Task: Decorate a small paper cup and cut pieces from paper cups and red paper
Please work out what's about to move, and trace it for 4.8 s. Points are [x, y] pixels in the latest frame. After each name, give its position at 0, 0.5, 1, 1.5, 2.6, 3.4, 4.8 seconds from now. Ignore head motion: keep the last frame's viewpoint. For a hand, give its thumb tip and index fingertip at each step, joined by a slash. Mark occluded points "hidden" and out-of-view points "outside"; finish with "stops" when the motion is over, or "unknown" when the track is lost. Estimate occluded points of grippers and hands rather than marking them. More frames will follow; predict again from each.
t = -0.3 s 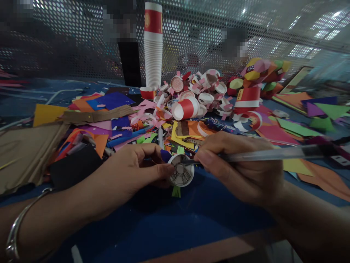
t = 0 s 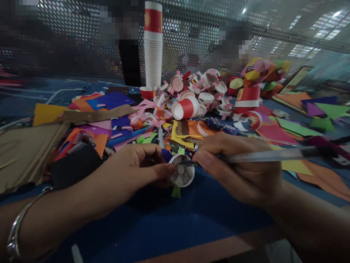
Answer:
small cut-down paper cup with drawn pattern and green strips: [181, 171] [178, 163] [181, 165] [180, 168] [178, 160] [173, 143] [164, 139]
clear pen with black tip: [257, 156] [260, 156] [257, 159] [262, 155] [284, 137] [217, 137] [218, 135]
left hand: [183, 171]/[172, 170] [180, 160]/[173, 161] [181, 167]/[174, 164] [182, 164]/[174, 165] [177, 156]/[173, 156] [169, 148]/[168, 137] [174, 145]/[166, 135]
right hand: [197, 156]/[203, 169] [199, 156]/[205, 168] [196, 161]/[201, 173] [200, 154]/[204, 167] [214, 140]/[207, 141] [188, 134]/[188, 127] [184, 142]/[188, 125]

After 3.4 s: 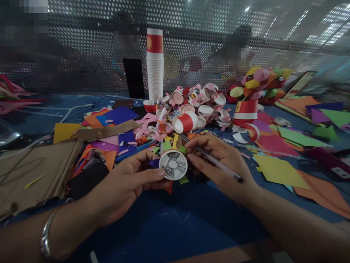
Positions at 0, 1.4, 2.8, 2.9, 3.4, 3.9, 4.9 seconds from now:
small cut-down paper cup with drawn pattern and green strips: [173, 164] [166, 162] [166, 161] [166, 161] [166, 160] [155, 150] [156, 152]
clear pen with black tip: [212, 159] [212, 161] [209, 166] [210, 167] [209, 166] [205, 166] [200, 173]
left hand: [170, 170]/[169, 157] [174, 169]/[168, 156] [169, 165]/[156, 158] [170, 167]/[159, 157] [168, 159]/[162, 158] [160, 147]/[157, 145] [158, 146]/[157, 142]
right hand: [187, 155]/[186, 149] [182, 166]/[186, 149] [180, 161]/[182, 163] [180, 161]/[182, 163] [180, 161]/[182, 163] [176, 163]/[180, 166] [173, 169]/[177, 175]

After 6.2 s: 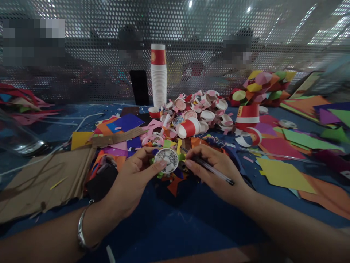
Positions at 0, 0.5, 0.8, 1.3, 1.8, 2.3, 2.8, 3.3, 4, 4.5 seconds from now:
small cut-down paper cup with drawn pattern and green strips: [166, 161] [167, 160] [165, 160] [160, 150] [182, 120] [190, 117] [189, 122] [189, 123] [201, 101] [207, 103]
clear pen with black tip: [209, 168] [208, 170] [209, 169] [208, 168] [216, 172] [214, 175] [212, 175] [213, 174] [212, 179] [218, 172]
left hand: [168, 158]/[163, 150] [172, 161]/[163, 151] [172, 159]/[162, 150] [167, 149]/[160, 142] [185, 120]/[175, 111] [190, 118]/[191, 109] [194, 123]/[192, 113] [192, 123]/[188, 108] [209, 99]/[197, 100] [212, 109]/[206, 101]
right hand: [186, 162]/[187, 163] [181, 170]/[184, 163] [182, 165]/[186, 160] [186, 161]/[188, 158] [194, 161]/[193, 159] [193, 165]/[191, 164] [193, 165]/[190, 165] [194, 165]/[190, 164] [191, 167]/[188, 165] [191, 159]/[190, 161]

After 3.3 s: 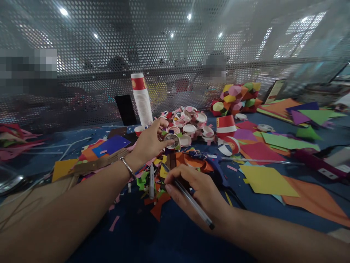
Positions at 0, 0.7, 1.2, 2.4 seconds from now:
small cut-down paper cup with drawn pattern and green strips: [171, 141] [179, 121] [182, 123] [183, 134]
clear pen with black tip: [189, 196] [189, 201] [195, 192] [208, 163]
left hand: [174, 141]/[168, 128] [184, 118]/[175, 120] [187, 128]/[181, 121] [187, 131]/[182, 132]
right hand: [171, 188]/[167, 187] [169, 189]/[166, 188] [168, 182]/[167, 183] [184, 150]/[186, 158]

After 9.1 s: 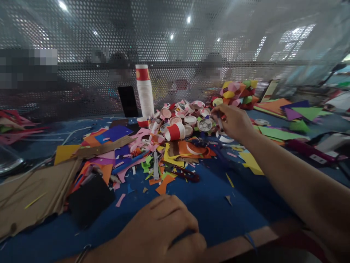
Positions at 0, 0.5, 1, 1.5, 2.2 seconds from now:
left hand: [203, 251]/[207, 247] [201, 259]/outside outside [193, 260]/outside [177, 217]/[166, 223]
right hand: [213, 117]/[211, 113] [216, 125]/[207, 128] [241, 156]/[238, 163] [223, 166]/[216, 168] [181, 172]/[183, 172]

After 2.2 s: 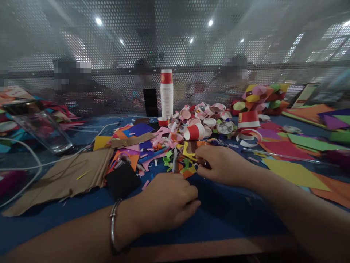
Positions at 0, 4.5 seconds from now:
left hand: [197, 203]/[187, 207] [163, 87]/[162, 81]
right hand: [201, 166]/[203, 166] [199, 148]/[200, 145]

